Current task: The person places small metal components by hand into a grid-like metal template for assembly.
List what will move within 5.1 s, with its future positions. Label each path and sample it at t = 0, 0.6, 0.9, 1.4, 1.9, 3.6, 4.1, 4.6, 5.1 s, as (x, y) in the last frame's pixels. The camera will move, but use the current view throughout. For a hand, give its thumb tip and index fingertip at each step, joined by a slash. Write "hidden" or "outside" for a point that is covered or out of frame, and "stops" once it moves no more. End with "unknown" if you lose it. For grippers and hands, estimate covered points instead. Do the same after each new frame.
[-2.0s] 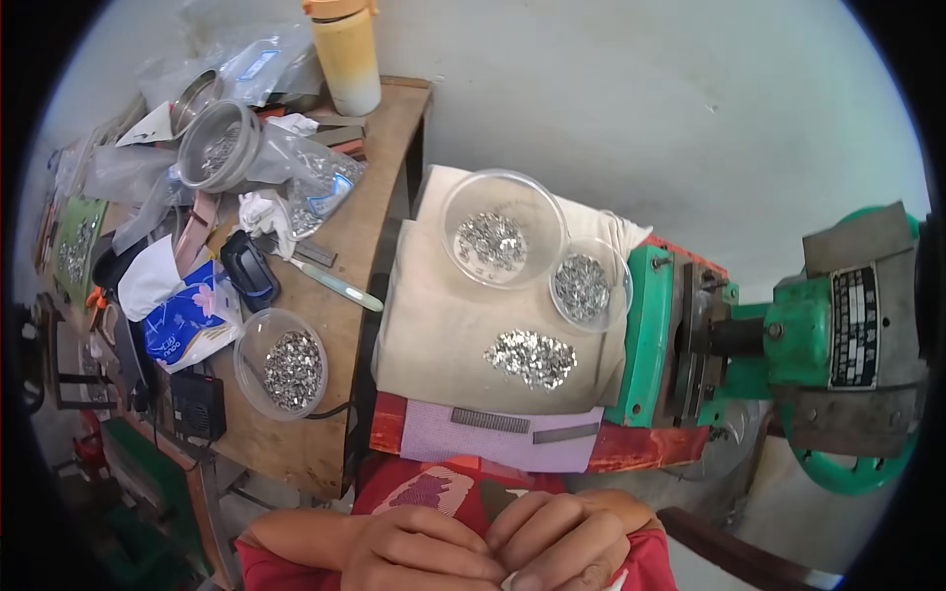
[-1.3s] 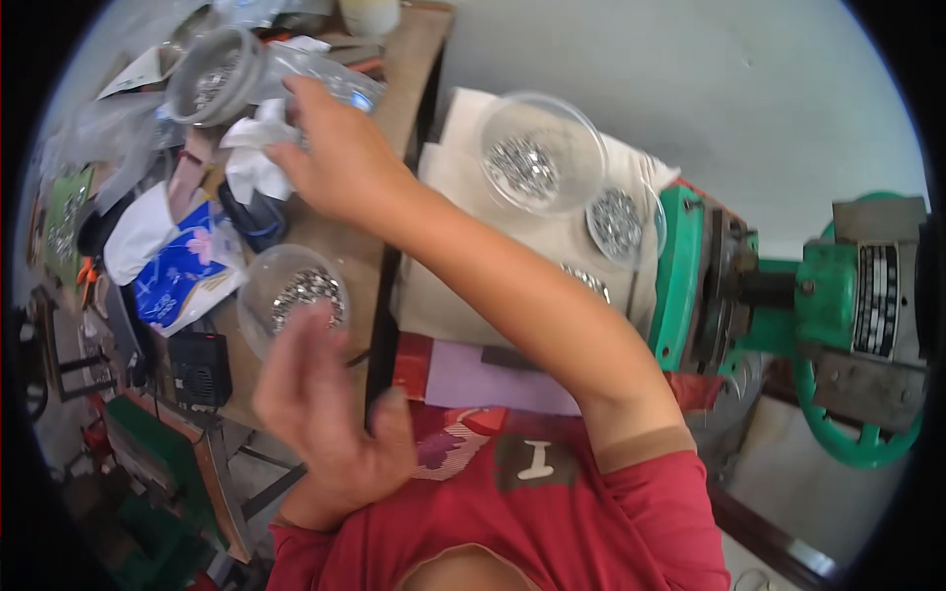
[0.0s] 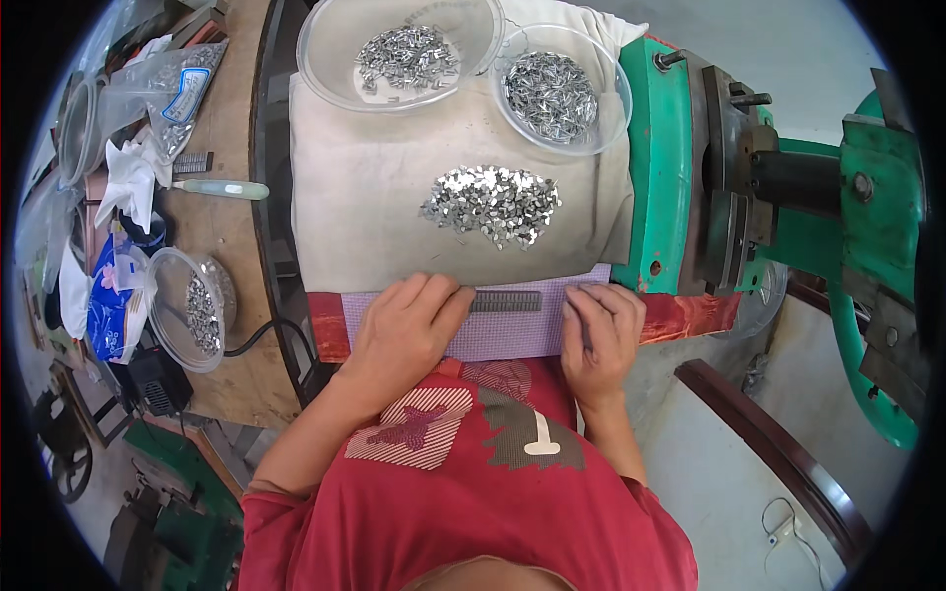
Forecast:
grid-like metal template: (492, 301) (477, 302) stops
left hand: (452, 321)/(461, 294) (468, 248)/(477, 229) (441, 269)/(450, 252) (400, 285)/(399, 269) (421, 273)/(415, 261) (460, 317)/(450, 299) (462, 318)/(455, 297) (453, 323)/(442, 299) (457, 313)/(447, 299)
right hand: (564, 306)/(569, 290) (504, 251)/(503, 238) (493, 292)/(500, 277) (492, 281)/(494, 265) (489, 252)/(486, 241) (496, 244)/(490, 229) (503, 249)/(499, 236) (507, 259)/(513, 245) (502, 286)/(505, 274)

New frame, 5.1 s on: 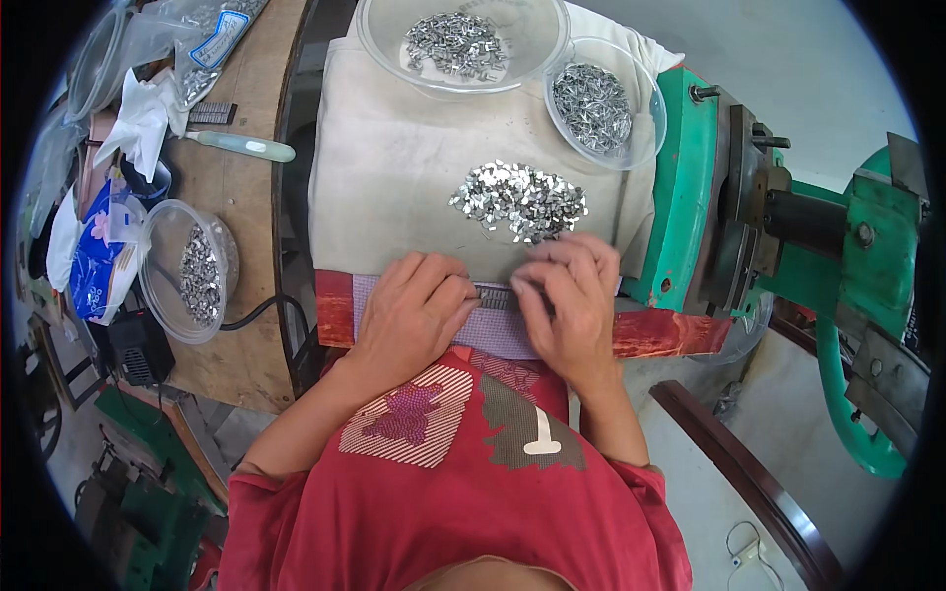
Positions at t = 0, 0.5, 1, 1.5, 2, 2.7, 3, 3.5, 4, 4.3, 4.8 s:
grid-like metal template: (492, 297) (505, 299) (499, 298) (510, 300) (504, 298) (506, 299) (519, 302) (494, 299) (507, 299) (510, 299) (495, 298)
left hand: (469, 308)/(462, 292) (474, 308)/(471, 297) (474, 313)/(477, 295) (476, 315)/(484, 293) (464, 316)/(469, 295) (481, 320)/(480, 294) (495, 314)/(494, 301) (476, 315)/(477, 288) (470, 312)/(471, 293) (471, 313)/(475, 292) (459, 306)/(457, 290)
right hand: (518, 286)/(525, 274) (526, 254)/(528, 240) (515, 302)/(521, 292) (531, 252)/(532, 235) (527, 256)/(528, 242) (543, 272)/(551, 260) (532, 256)/(536, 244) (516, 310)/(521, 299) (539, 259)/(538, 247) (526, 257)/(532, 245) (522, 315)/(528, 305)

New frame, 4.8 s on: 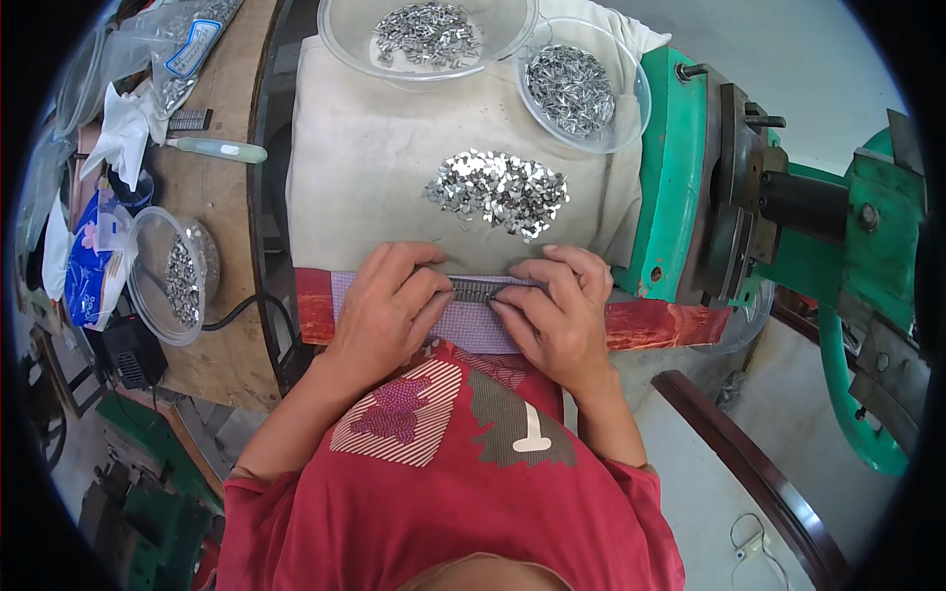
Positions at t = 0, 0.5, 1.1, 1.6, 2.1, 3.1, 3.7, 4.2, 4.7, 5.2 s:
grid-like metal template: (475, 291) (490, 290) (504, 293) (488, 297) (493, 297) (499, 296) (506, 296) (486, 295) (502, 296) (501, 294)
left hand: (441, 300)/(437, 283) (463, 310)/(464, 275) (482, 307)/(483, 285) (458, 315)/(460, 288) (468, 305)/(464, 296) (475, 310)/(475, 299) (487, 310)/(488, 297) (474, 310)/(476, 290) (479, 308)/(481, 303) (484, 309)/(484, 298)
right hand: (506, 308)/(511, 297) (517, 246)/(521, 237) (531, 279)/(534, 265) (522, 258)/(527, 247) (522, 290)/(527, 276) (529, 285)/(538, 274) (531, 259)/(536, 250) (514, 304)/(520, 296) (547, 258)/(551, 246) (529, 244)/(534, 233)

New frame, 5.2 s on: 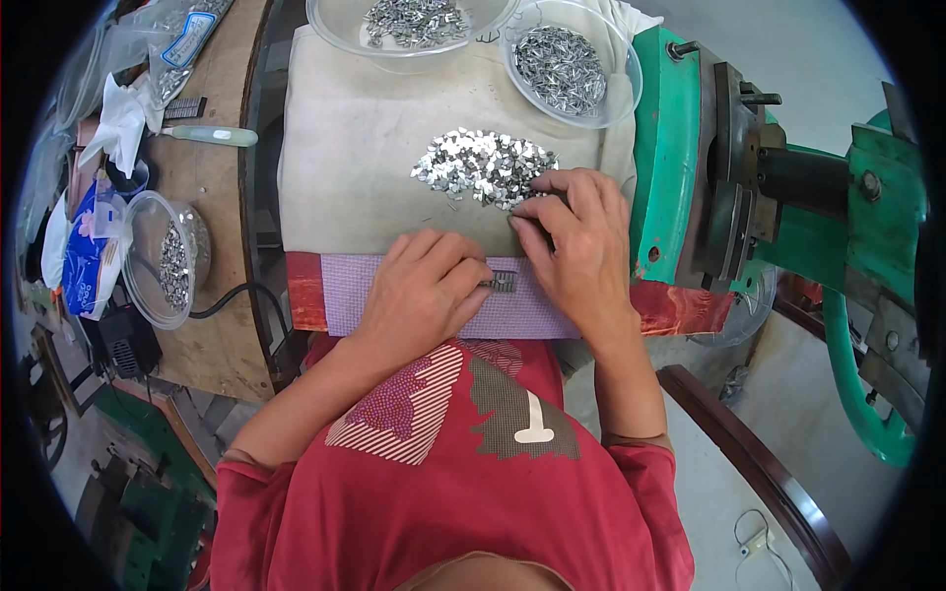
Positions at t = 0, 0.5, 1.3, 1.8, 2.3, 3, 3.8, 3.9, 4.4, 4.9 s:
grid-like metal template: (497, 281) (501, 282) (501, 281) (491, 283) (491, 282) (476, 282) (476, 282) (476, 282) (476, 284) (464, 283)
left hand: (477, 294)/(476, 282) (483, 295)/(485, 277) (476, 297)/(475, 281) (462, 297)/(462, 279) (457, 293)/(459, 281) (419, 241)/(416, 223) (461, 202)/(459, 190) (502, 165)/(498, 153) (486, 175)/(491, 157) (374, 294)/(369, 274)
right hand: (523, 226)/(527, 214) (530, 235)/(534, 221) (523, 297)/(529, 284) (519, 299)/(517, 287) (516, 294)/(516, 283) (467, 219)/(474, 204) (568, 201)/(575, 185) (550, 250)/(558, 235) (496, 305)/(490, 288) (491, 302)/(486, 288)

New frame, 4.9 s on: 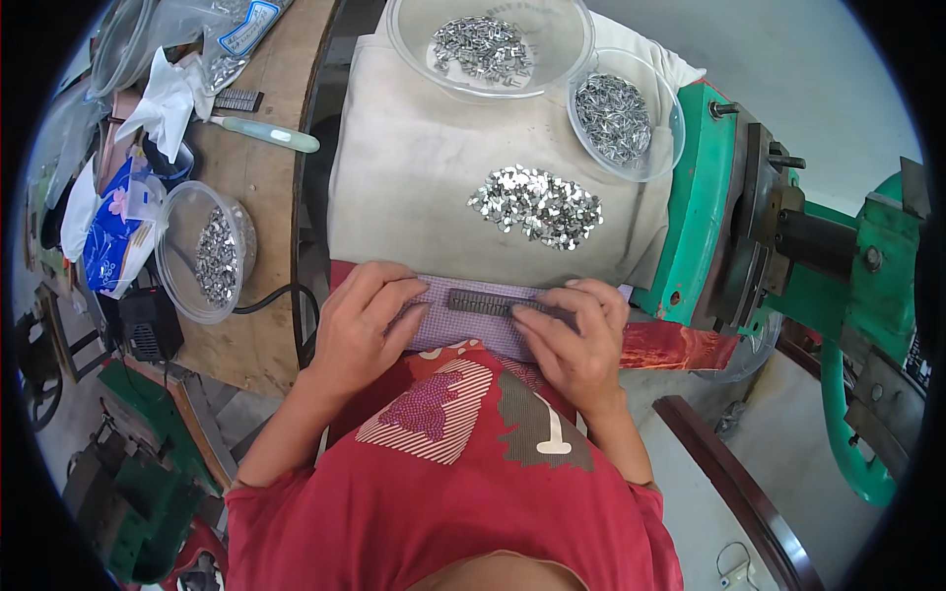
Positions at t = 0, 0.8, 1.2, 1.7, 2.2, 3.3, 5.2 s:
grid-like metal template: (495, 304) (496, 303) (490, 323) (495, 323) (504, 298) (485, 283) (485, 285)
flat dark metal strip: hidden (560, 296) (550, 304) (555, 304) hidden hidden (627, 316)
left hand: (415, 309)/(414, 290) (437, 320)/(435, 283) (438, 333)/(442, 307) (457, 340)/(461, 311) (466, 312)/(475, 286) (431, 294)/(429, 263) (429, 293)/(428, 271)
right hand: (523, 327)/(522, 314) (529, 326)/(539, 300) (535, 326)/(541, 306) (544, 311)/(547, 295) (545, 277)/(553, 271) (524, 305)/(526, 294) (588, 107)/(589, 96)

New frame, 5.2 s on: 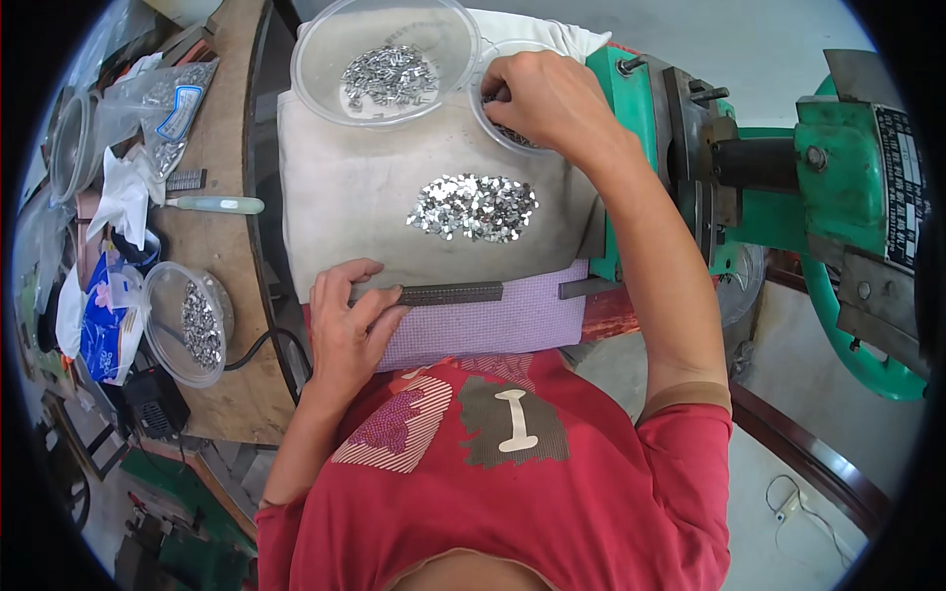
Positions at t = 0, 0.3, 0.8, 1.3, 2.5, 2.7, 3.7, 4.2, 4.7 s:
left hand: (397, 314)/(391, 295) (397, 315)/(391, 293) (400, 307)/(399, 278) (507, 131)/(511, 94) (565, 107)/(567, 98) (537, 109)/(538, 90) (544, 100)/(538, 88) (511, 111)/(529, 84) (513, 126)/(531, 105)
right hand: (502, 103)/(501, 93) (499, 107)/(498, 97) (495, 115)/(493, 102) (532, 105)/(529, 104) (580, 88)/(566, 91) (566, 85)/(559, 86) (562, 77)/(556, 98) (539, 164)/(534, 171) (469, 265)/(474, 255)

